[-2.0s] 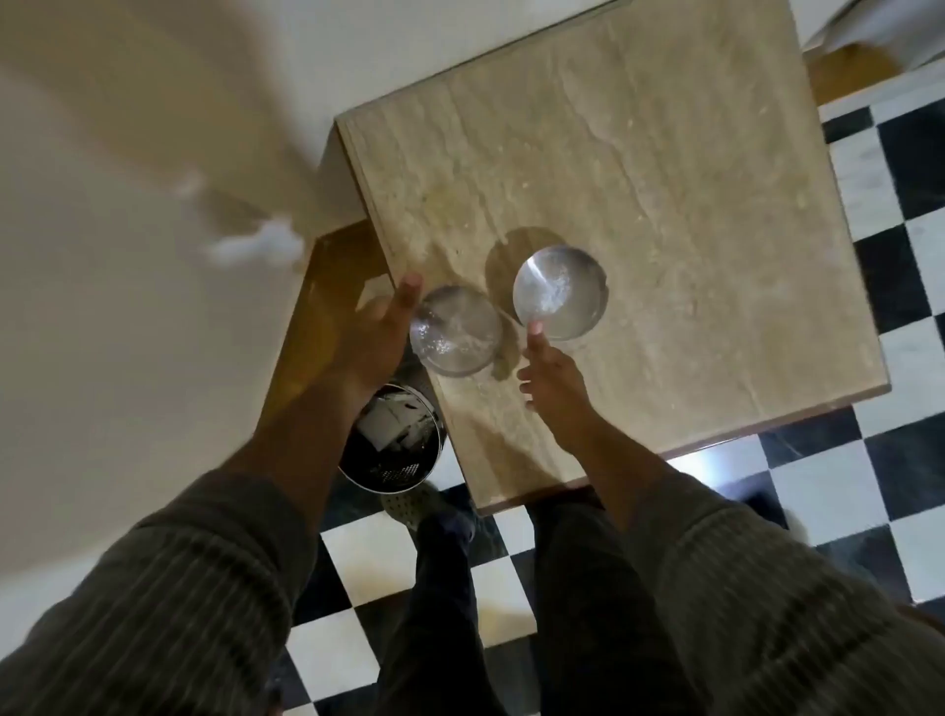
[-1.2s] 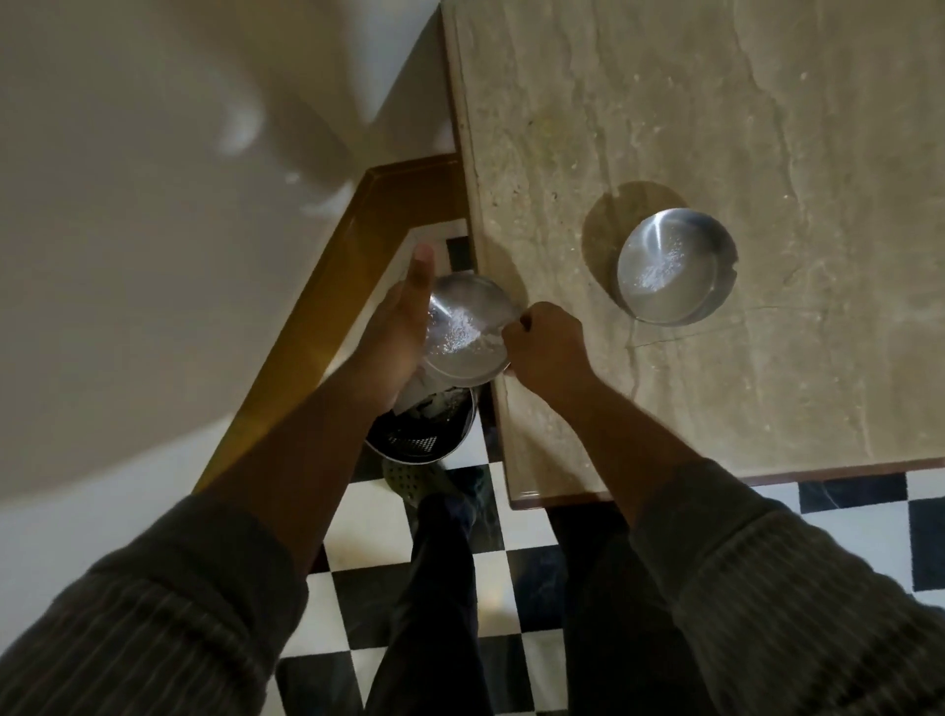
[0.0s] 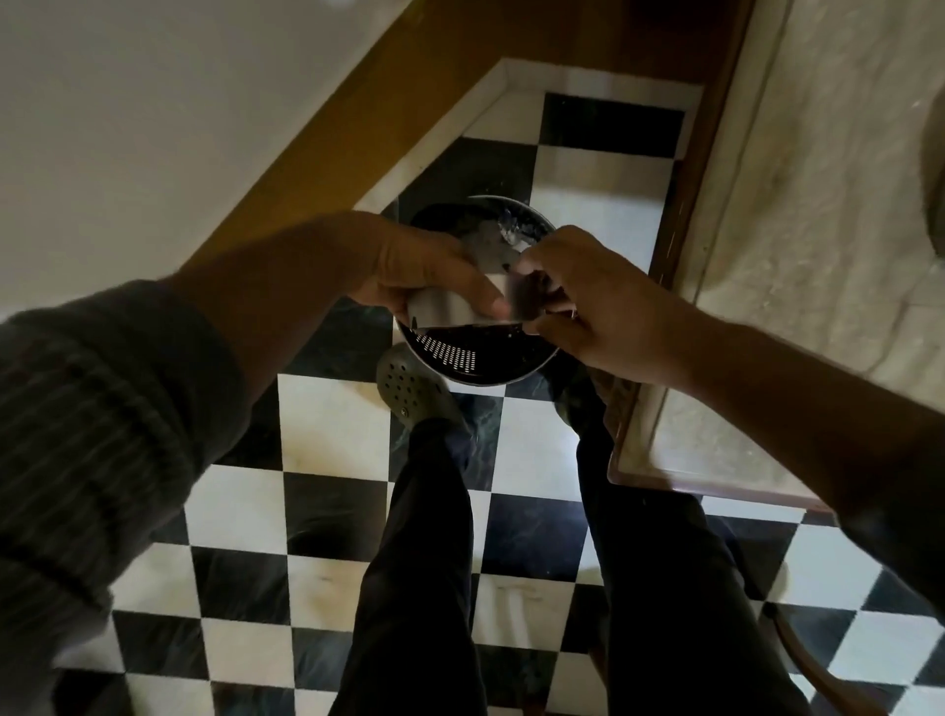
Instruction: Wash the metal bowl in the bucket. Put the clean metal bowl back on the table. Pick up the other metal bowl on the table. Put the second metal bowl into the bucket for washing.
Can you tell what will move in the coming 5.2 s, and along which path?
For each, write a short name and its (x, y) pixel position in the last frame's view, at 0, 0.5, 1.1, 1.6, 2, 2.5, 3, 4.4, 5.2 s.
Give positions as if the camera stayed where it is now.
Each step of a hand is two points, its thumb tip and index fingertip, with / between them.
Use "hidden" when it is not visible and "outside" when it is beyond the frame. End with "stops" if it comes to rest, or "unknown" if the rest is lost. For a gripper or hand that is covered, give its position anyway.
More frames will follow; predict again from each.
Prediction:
round steel ashtray bowl: (472, 300) (487, 287) (489, 289) (496, 279) (472, 275) (491, 255) (783, 146) (894, 133) (894, 133)
left hand: (498, 325)/(502, 298) (512, 361)/(468, 213) (514, 362)/(458, 207) (527, 347)/(467, 201) (436, 233)/(425, 242) (436, 199)/(435, 198) (794, 5)/(761, 40) outside outside
right hand: (535, 325)/(521, 269) (509, 326)/(586, 157) (471, 396)/(542, 199) (514, 354)/(496, 261) (508, 291)/(503, 269) (545, 272)/(529, 259) (829, 208)/(779, 214) outside outside

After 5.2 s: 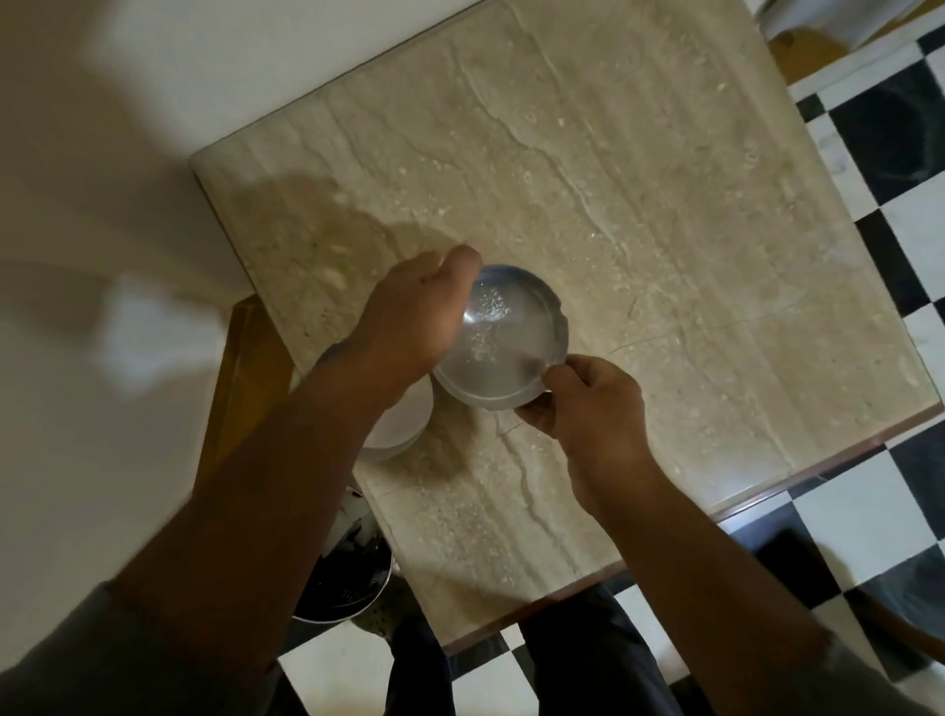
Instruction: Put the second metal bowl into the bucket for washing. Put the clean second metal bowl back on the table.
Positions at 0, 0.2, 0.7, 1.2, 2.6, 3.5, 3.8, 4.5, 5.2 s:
round steel ashtray bowl: (499, 337) (430, 357) (266, 517) (269, 564) (303, 554) (286, 553) (274, 537) (410, 368) (498, 332)
left hand: (464, 245)/(477, 295) (338, 284)/(373, 319) (140, 517)/(161, 532) (165, 549)/(233, 548) (301, 627)/(241, 545) (184, 607)/(219, 578) (156, 594)/(184, 576) (288, 375)/(324, 360) (475, 333)/(488, 333)
right hand: (552, 374)/(539, 361) (484, 386)/(480, 370) (287, 540)/(290, 520) (259, 593)/(244, 584) (261, 703)/(226, 573) (295, 574)/(289, 547) (292, 543)/(296, 535) (465, 356)/(449, 377) (554, 304)/(556, 335)

